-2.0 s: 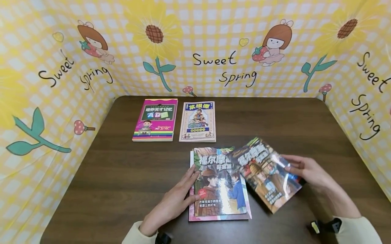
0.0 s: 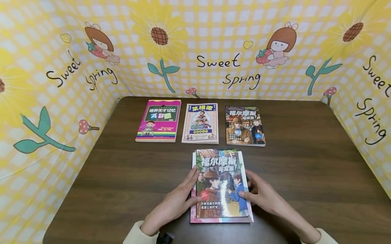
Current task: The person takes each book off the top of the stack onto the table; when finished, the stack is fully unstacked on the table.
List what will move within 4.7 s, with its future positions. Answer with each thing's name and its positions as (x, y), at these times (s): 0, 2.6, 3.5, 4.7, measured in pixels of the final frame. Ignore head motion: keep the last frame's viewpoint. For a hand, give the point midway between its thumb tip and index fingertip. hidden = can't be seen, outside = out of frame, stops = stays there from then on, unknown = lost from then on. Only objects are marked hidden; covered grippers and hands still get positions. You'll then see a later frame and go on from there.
Sherlock Holmes book with red- and blue-coated figures: (221, 183) (286, 127) stops
white picture book with orange cat detective: hidden (220, 188) (226, 188) (293, 182)
right hand: (233, 180) (289, 133) (238, 183) (290, 181)

